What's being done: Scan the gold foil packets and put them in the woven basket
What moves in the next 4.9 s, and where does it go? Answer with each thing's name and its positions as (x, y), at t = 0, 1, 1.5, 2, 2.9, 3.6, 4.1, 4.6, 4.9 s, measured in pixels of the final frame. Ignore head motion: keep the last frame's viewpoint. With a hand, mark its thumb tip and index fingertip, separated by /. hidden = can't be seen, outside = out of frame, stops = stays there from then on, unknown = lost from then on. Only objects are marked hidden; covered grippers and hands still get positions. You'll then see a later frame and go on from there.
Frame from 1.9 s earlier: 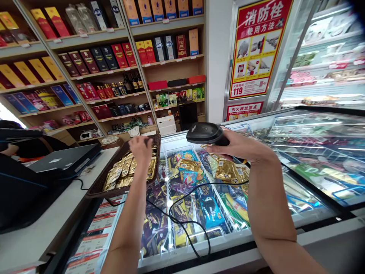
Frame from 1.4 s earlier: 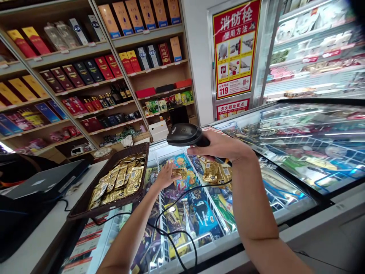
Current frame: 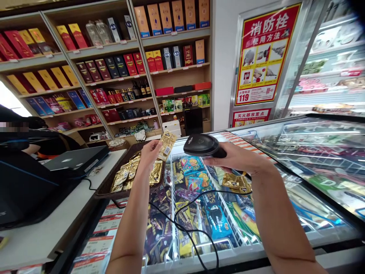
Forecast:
black handheld barcode scanner: (203, 145) (224, 132) (219, 133) (196, 144) (207, 137) (226, 125) (217, 131) (212, 136) (194, 152)
gold foil packet: hidden (225, 169) (201, 160) (166, 148) hidden hidden hidden hidden hidden
gold foil packet: hidden hidden hidden hidden hidden hidden (225, 171) (191, 158) (162, 151)
left hand: (165, 142)/(165, 144) (235, 176)/(225, 172) (199, 167)/(197, 165) (166, 153)/(162, 153) (145, 151)/(137, 145) (217, 179)/(231, 174) (229, 188)/(235, 176) (185, 161)/(185, 164) (160, 151)/(160, 155)
right hand: (205, 166)/(208, 161) (221, 146)/(224, 142) (217, 148)/(221, 144) (191, 161)/(202, 162) (202, 152)/(209, 153) (221, 139)/(225, 136) (213, 146)/(218, 143) (207, 152)/(216, 152) (192, 173)/(196, 166)

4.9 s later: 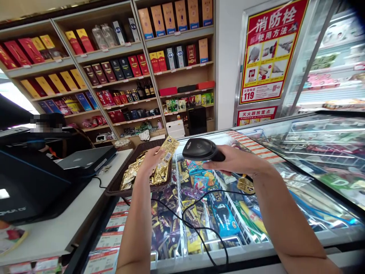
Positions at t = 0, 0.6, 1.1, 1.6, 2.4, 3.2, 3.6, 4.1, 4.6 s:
black handheld barcode scanner: (201, 150) (193, 158) (231, 133) (238, 126) (208, 136) (202, 144) (231, 126) (260, 116) (244, 120)
gold foil packet: hidden hidden hidden (244, 174) (176, 149) (171, 150) (152, 155) hidden hidden
left hand: (166, 149)/(166, 154) (165, 148)/(164, 154) (161, 149)/(153, 142) (252, 182)/(238, 172) (178, 153)/(174, 151) (176, 152)/(172, 150) (154, 157)/(149, 154) (246, 169)/(245, 167) unknown
right hand: (201, 169)/(204, 164) (193, 176)/(194, 167) (227, 146)/(233, 141) (233, 140)/(240, 135) (205, 150)/(216, 157) (198, 163)/(205, 161) (224, 140)/(231, 143) (249, 127)/(255, 123) (238, 133)/(245, 128)

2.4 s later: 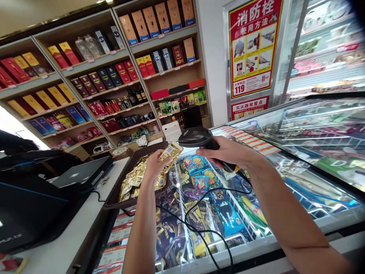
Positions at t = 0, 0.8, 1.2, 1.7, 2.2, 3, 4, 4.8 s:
black handheld barcode scanner: (197, 139) (192, 147) (219, 126) (247, 111) (232, 117) (191, 143) (222, 124) (229, 119)
gold foil packet: (171, 154) (165, 156) (148, 163) hidden hidden hidden hidden hidden
left hand: (173, 158)/(169, 156) (170, 158)/(166, 155) (150, 164)/(145, 162) (242, 165)/(241, 163) unknown
right hand: (194, 155)/(209, 159) (190, 168)/(198, 164) (213, 141)/(222, 142) (238, 124)/(244, 119) (227, 132)/(234, 125) (188, 159)/(204, 163) (216, 137)/(226, 138) (224, 130)/(230, 126)

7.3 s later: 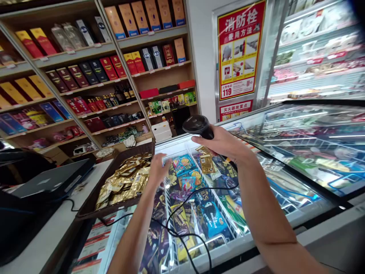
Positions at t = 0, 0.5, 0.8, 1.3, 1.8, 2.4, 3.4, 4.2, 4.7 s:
black handheld barcode scanner: (197, 126) (210, 116) (197, 127) (169, 150) (167, 156) (185, 138) (213, 119) (180, 140) (169, 152)
gold foil packet: (207, 164) (208, 160) (179, 161) (139, 159) (139, 159) (127, 173) hidden hidden hidden
gold foil packet: hidden hidden hidden hidden hidden hidden (201, 158) (151, 150) (144, 150)
left hand: (169, 157)/(167, 155) (207, 170)/(200, 163) (177, 168)/(176, 165) (144, 166)/(143, 163) (145, 166)/(144, 162) (128, 175)/(123, 172) (204, 162)/(197, 153) (144, 149)/(146, 146) (136, 148)/(138, 145)
right hand: (190, 140)/(199, 139) (201, 130)/(207, 128) (190, 141)/(197, 139) (166, 169)/(182, 170) (163, 179)/(175, 174) (181, 155)/(193, 156) (206, 131)/(212, 126) (175, 156)/(193, 162) (165, 173)/(182, 172)

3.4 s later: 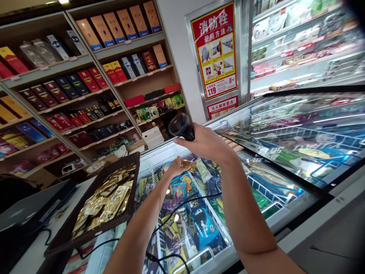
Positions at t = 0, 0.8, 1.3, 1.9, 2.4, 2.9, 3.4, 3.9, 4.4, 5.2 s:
black handheld barcode scanner: (181, 127) (141, 157) (131, 172) (132, 174) (175, 134) (190, 121) (178, 129) (150, 149) (133, 174) (132, 181)
gold foil packet: (188, 164) (123, 167) (114, 169) (117, 168) hidden hidden hidden hidden hidden hidden
gold foil packet: hidden hidden hidden hidden (204, 153) (204, 153) (182, 171) (158, 168) (120, 168) (118, 166)
left hand: (190, 168)/(184, 159) (112, 168)/(118, 164) (103, 169)/(108, 164) (101, 169)/(106, 165) (106, 179)/(100, 176) (202, 156)/(204, 153) (178, 178)/(176, 174) (153, 173)/(150, 175) (107, 170)/(111, 167) (104, 170)/(110, 167)
right hand: (175, 141)/(183, 133) (134, 178)/(160, 179) (123, 200)/(149, 192) (125, 200)/(147, 192) (168, 150)/(183, 153) (181, 135)/(191, 133) (170, 144)/(181, 141) (144, 171)/(165, 171) (126, 207)/(150, 194) (125, 214)/(144, 197)

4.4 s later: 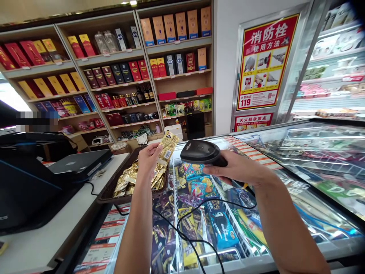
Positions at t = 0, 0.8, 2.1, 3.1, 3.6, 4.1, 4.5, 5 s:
black handheld barcode scanner: (202, 152) (197, 158) (207, 146) (110, 138) (98, 146) (117, 150) (120, 150) (126, 150)
left hand: (166, 145)/(163, 145) (163, 144)/(161, 144) (159, 154)/(155, 150) (127, 156)/(133, 146) (107, 157)/(114, 154) (124, 159)/(120, 162) (126, 159)/(120, 164) (131, 159)/(125, 164)
right hand: (201, 175)/(209, 173) (198, 180)/(202, 175) (205, 169)/(212, 165) (172, 163)/(172, 158) (162, 180)/(166, 181) (172, 171)/(174, 167) (163, 172)/(154, 166) (169, 171)/(157, 171)

